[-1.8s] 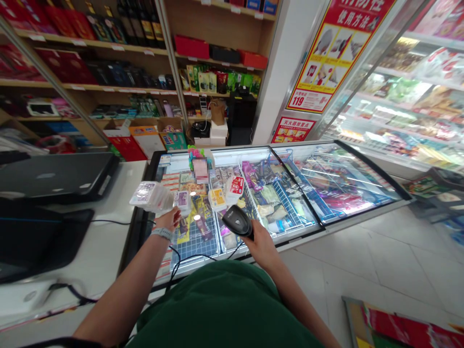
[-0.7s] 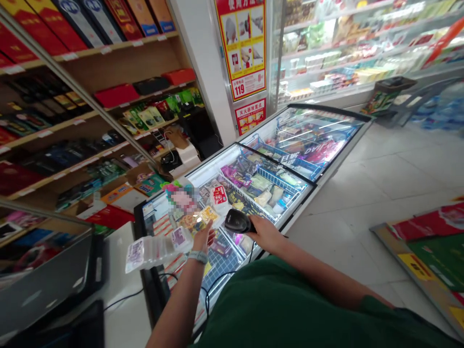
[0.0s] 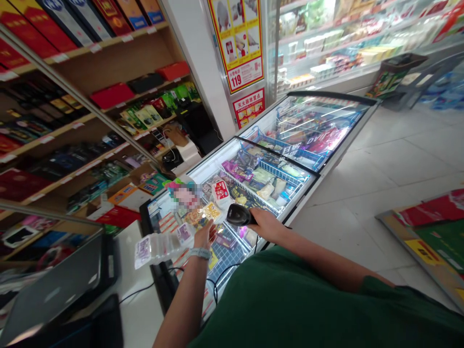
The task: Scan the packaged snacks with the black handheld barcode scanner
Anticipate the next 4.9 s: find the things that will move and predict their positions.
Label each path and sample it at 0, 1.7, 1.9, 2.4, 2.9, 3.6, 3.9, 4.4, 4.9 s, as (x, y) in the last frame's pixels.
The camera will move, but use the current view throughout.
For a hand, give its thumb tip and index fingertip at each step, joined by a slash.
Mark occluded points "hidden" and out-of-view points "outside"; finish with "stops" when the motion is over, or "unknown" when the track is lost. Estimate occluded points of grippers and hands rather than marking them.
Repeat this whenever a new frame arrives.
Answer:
black handheld barcode scanner: (240, 216) (232, 220) (232, 220) (233, 222) (232, 223) (229, 226) (231, 222) (239, 219) (241, 219)
yellow-label snack packet: (211, 211) hidden (200, 217) (199, 217) (181, 231) stops
right hand: (248, 225)/(248, 220) (240, 229)/(241, 223) (240, 229)/(241, 223) (244, 229)/(241, 222) (242, 231)/(241, 226) (241, 232)/(238, 227) (242, 230)/(240, 225) (248, 228)/(248, 221) (249, 228)/(250, 222)

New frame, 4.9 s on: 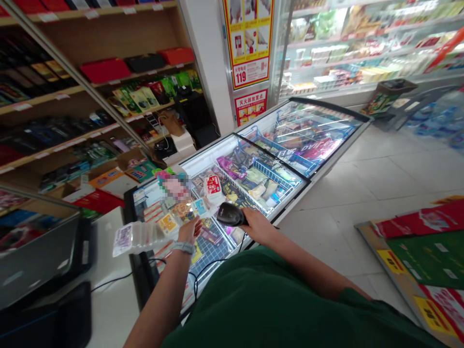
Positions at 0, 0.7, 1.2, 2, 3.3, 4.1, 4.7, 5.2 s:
blue-label snack packet: (200, 207) (192, 210) (196, 210) (196, 210) (165, 225) stops
left hand: (200, 216)/(198, 221) (188, 222)/(187, 221) (190, 221)/(189, 220) (191, 223)/(189, 221) (167, 236)/(167, 240) unknown

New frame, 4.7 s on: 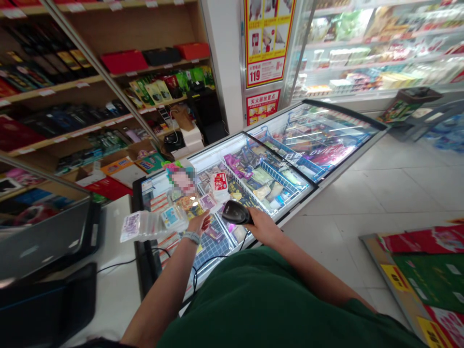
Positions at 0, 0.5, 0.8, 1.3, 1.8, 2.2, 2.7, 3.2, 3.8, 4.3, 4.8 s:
purple-label snack packet: (207, 202) (202, 207) (198, 208) (199, 208) (200, 208) (200, 208) (201, 208) (182, 210) (167, 217) stops
left hand: (207, 210)/(208, 214) (200, 217)/(199, 220) (195, 220)/(194, 221) (195, 218)/(194, 218) (196, 217)/(193, 217) (196, 218)/(194, 217) (196, 219)/(194, 218) (181, 222)/(180, 224) (169, 225)/(168, 230) (163, 231)/(172, 234) (200, 217)/(201, 223)

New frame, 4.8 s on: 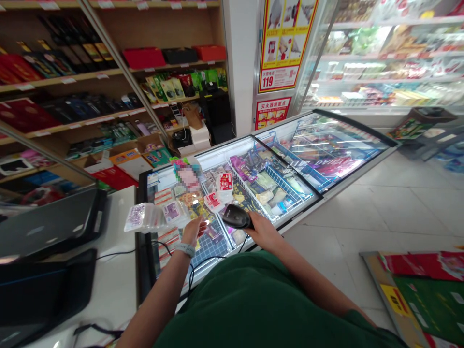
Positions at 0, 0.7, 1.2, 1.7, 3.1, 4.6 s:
red-label snack packet: (213, 201) (213, 201) (212, 200) (210, 203) (203, 205) (168, 209)
left hand: (204, 215)/(204, 221) (211, 209)/(212, 212) (211, 209)/(212, 211) (205, 210)/(206, 212) (196, 215)/(194, 213) (169, 221)/(167, 223)

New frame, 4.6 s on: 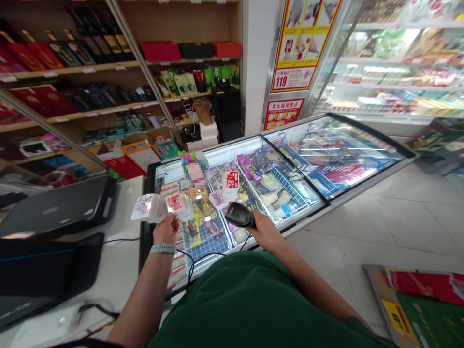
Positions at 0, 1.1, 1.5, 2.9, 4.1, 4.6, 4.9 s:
black handheld barcode scanner: (239, 216) (242, 215) (244, 214) (243, 216) (226, 220) stops
purple-label snack packet: (218, 199) (218, 199) (218, 199) hidden (196, 205) stops
left hand: (175, 214)/(173, 216) (213, 212)/(208, 206) (222, 213)/(219, 197) unknown
right hand: (248, 226)/(248, 220) (250, 226)/(251, 221) (252, 226)/(252, 219) (252, 226)/(250, 220) (235, 229)/(233, 222) stops

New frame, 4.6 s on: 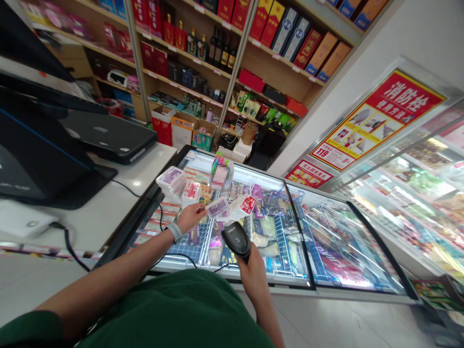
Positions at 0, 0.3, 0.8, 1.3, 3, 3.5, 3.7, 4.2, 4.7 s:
black handheld barcode scanner: (236, 240) (236, 240) (235, 238) (236, 239) (253, 242) (252, 241) (251, 240) (250, 242) (247, 241)
purple-label snack packet: (218, 208) (217, 207) (213, 203) (192, 192) stops
left hand: (210, 212)/(207, 214) (209, 213)/(207, 214) (205, 210)/(203, 211) (190, 197)/(187, 201) unknown
right hand: (241, 254)/(240, 246) (241, 255)/(240, 245) (240, 255)/(239, 244) (241, 254)/(240, 244) (255, 257)/(256, 252) (255, 257)/(256, 251) (254, 257)/(255, 251) stops

